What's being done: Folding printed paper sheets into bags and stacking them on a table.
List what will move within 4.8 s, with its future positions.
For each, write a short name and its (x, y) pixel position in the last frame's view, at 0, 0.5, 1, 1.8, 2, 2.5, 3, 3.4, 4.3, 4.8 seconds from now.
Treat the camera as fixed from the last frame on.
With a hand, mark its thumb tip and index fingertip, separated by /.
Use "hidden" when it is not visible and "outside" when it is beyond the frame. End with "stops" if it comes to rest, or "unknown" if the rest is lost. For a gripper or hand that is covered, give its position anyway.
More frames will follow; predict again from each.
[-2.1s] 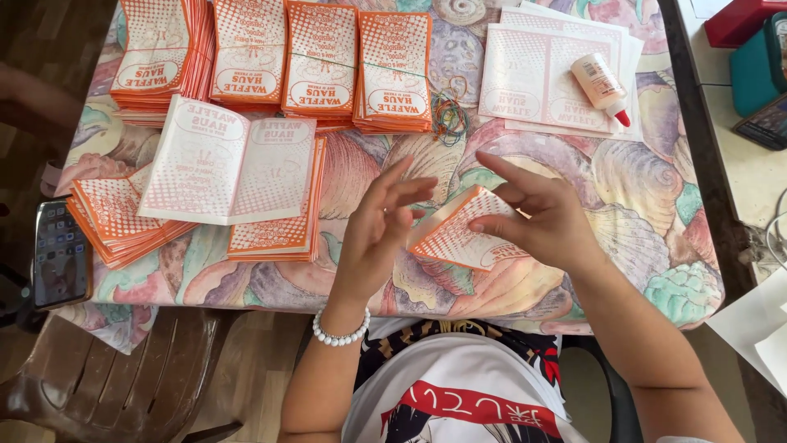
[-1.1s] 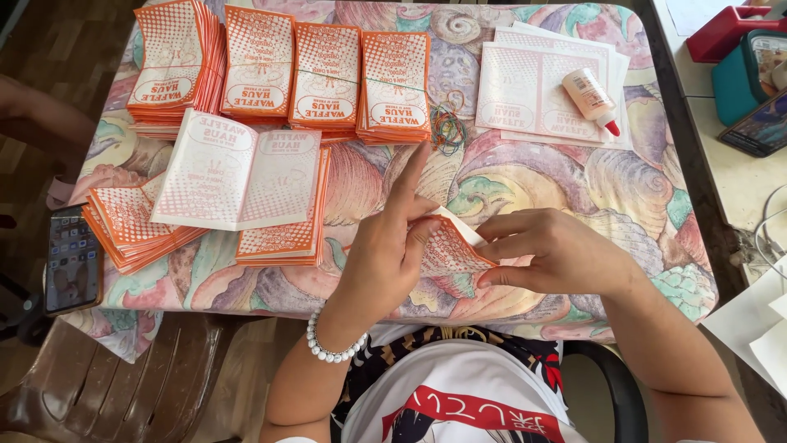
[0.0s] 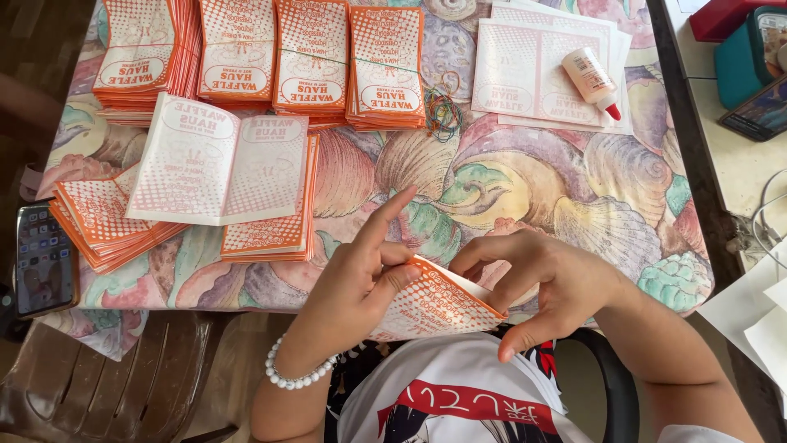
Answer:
folded orange-printed paper bag: (433, 304) (458, 280) (463, 276) (464, 278) (466, 278) (465, 280) (466, 280) (469, 273) (458, 206) (449, 201)
left hand: (421, 267)/(416, 190) (418, 283)/(425, 249) (424, 270)/(425, 258) (407, 245)/(413, 242) (409, 244)/(414, 240) (418, 248)/(426, 243) (418, 244)/(427, 242) (423, 243)/(429, 242) (384, 231)/(382, 233) (410, 230)/(413, 198)
right hand: (501, 353)/(489, 327) (489, 273)/(493, 258) (497, 268)/(508, 250) (500, 253)/(493, 247) (516, 256)/(497, 231) (528, 245)/(516, 227) (530, 239)/(520, 225) (532, 228)/(528, 223) (432, 245)/(432, 242) (450, 234)/(442, 235)

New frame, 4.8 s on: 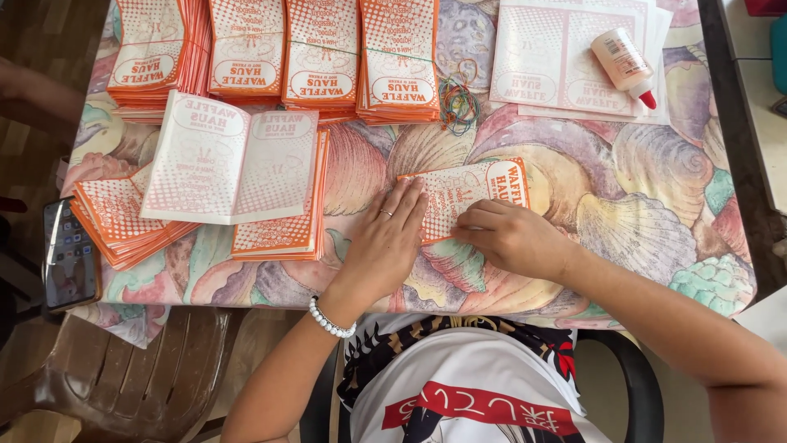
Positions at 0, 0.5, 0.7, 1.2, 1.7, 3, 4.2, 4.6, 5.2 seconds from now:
folded orange-printed paper bag: (464, 201) (465, 201) (465, 200) (468, 199) (458, 202) (464, 199) (292, 184) (288, 180) (283, 178)
left hand: (422, 231)/(426, 197) (422, 234)/(425, 198) (422, 234)/(425, 200) (420, 234)/(424, 199) (431, 234)/(425, 199) (216, 220)/(213, 209) (270, 248)/(250, 231) (270, 249)/(248, 229) (363, 211)/(352, 187)
right hand: (465, 236)/(456, 236) (469, 235)/(460, 236) (447, 226)/(440, 200) (502, 181)/(504, 166) (458, 228)/(448, 192) (465, 245)/(454, 230) (311, 236)/(302, 216) (320, 220)/(306, 183) (545, 104)/(547, 100)

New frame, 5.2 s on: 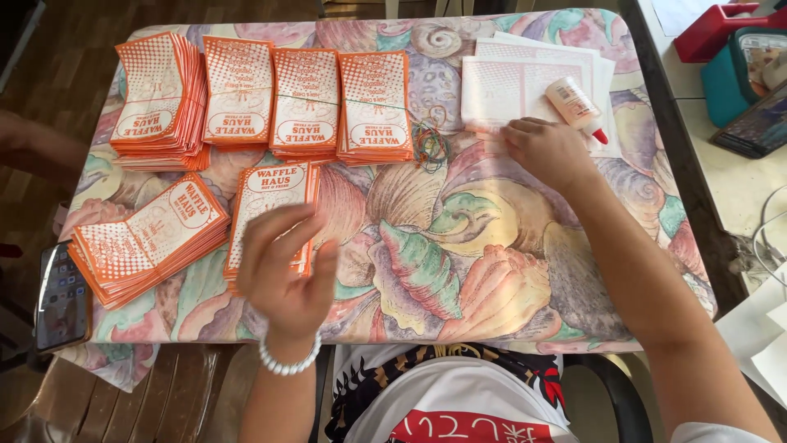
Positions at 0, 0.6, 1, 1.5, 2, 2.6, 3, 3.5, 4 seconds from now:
glue bottle with red cap: (574, 107) (574, 107) (574, 107) (574, 107) (574, 107) (574, 107) (558, 129) (570, 73) (570, 96)
bunch of unfolded printed sheets: (523, 94) (528, 91) (525, 98) (525, 89) (525, 86) (514, 87) (498, 131) (493, 144) (446, 166)
left hand: (330, 239)/(320, 219) (482, 99)/(474, 104) (476, 88)/(456, 91) (487, 91)/(466, 83) (480, 121)/(485, 128) (502, 91)/(481, 92) (481, 99)/(456, 103) (471, 126)/(464, 116) (410, 166)/(408, 158)
right hand: (507, 140)/(509, 137) (518, 117)/(534, 105) (521, 114)/(536, 99) (505, 118)/(505, 113) (535, 100)/(535, 92) (529, 105)/(529, 93) (528, 135)/(559, 78) (559, 90)/(576, 68) (487, 167)/(516, 96)

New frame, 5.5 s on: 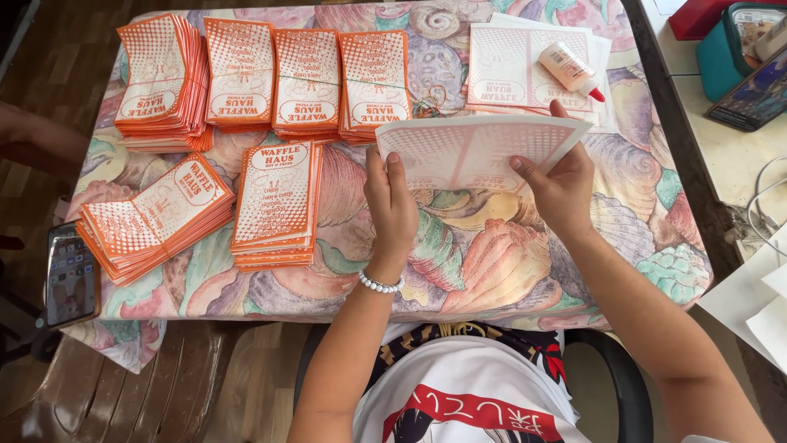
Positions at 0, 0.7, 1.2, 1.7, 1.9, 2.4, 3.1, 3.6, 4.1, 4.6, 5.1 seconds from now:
bunch of unfolded printed sheets: (469, 151) (470, 153) (463, 152) (489, 236) (487, 244) stops
left hand: (390, 161)/(396, 144) (393, 159)/(403, 150) (393, 158)/(402, 161) (408, 221)/(413, 232) (402, 204)/(399, 180) (409, 197)/(417, 196) (411, 203)/(419, 209) (411, 204)/(411, 216) (412, 205)/(409, 215) (402, 209)/(403, 214) (444, 215)/(456, 193)
right hand: (512, 159)/(551, 108) (512, 167)/(542, 126) (472, 130)/(488, 96) (481, 165)/(479, 166) (467, 183)/(464, 176) (462, 188)/(457, 180) (471, 193)/(478, 202) (460, 198)/(465, 200) (461, 200)/(462, 198) (462, 200)/(459, 196) (467, 197)/(472, 201)

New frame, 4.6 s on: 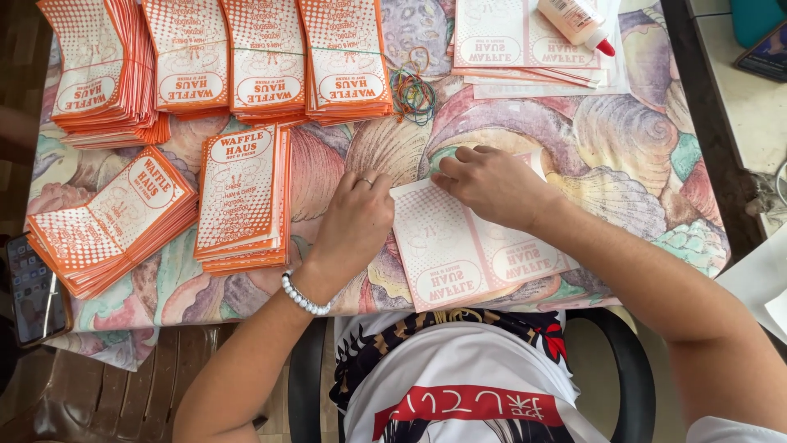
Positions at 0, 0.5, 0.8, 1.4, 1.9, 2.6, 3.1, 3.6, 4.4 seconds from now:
left hand: (380, 201)/(382, 205) (427, 204)/(440, 178) (423, 214)/(436, 180) (427, 219)/(443, 174) (436, 207)/(456, 168) (446, 211)/(459, 169) (445, 212)/(458, 172) (453, 206)/(470, 163) (464, 203)/(481, 162)
right hand: (448, 184)/(445, 180) (454, 180)/(460, 184) (463, 178)/(471, 181) (471, 176)/(481, 181) (496, 172)/(505, 175) (513, 166)/(525, 169) (518, 170)/(527, 175) (510, 166)/(515, 166) (541, 154)/(549, 161)

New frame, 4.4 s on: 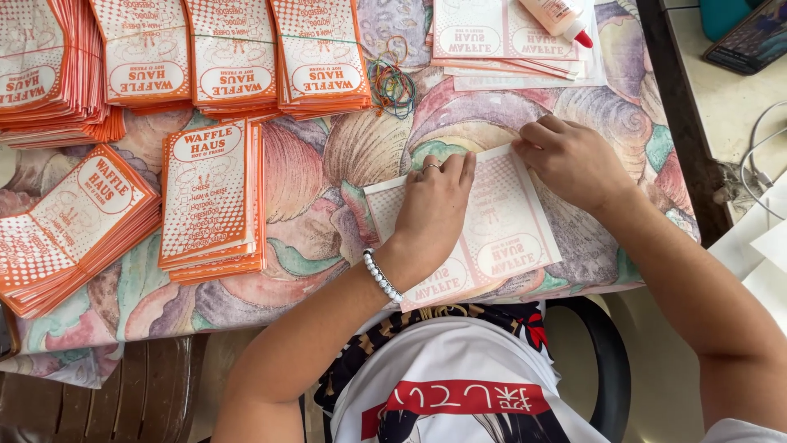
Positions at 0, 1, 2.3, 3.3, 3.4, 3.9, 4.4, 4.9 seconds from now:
bunch of unfolded printed sheets: (459, 225) (458, 227) (469, 143) (451, 241) (454, 253) (435, 242) stops
left hand: (447, 200)/(464, 158) (448, 177)/(452, 178) (379, 165)/(404, 155) (372, 235)/(386, 271) (374, 245)/(385, 282) (357, 215)/(351, 184) (369, 218)/(359, 180) (370, 218)/(358, 178)
right hand: (524, 149)/(531, 156) (587, 122)/(547, 112) (474, 148)/(495, 119) (374, 165)/(369, 151) (371, 170)/(367, 160) (364, 168)/(361, 162) (366, 170)/(365, 164) (366, 176)/(362, 173)

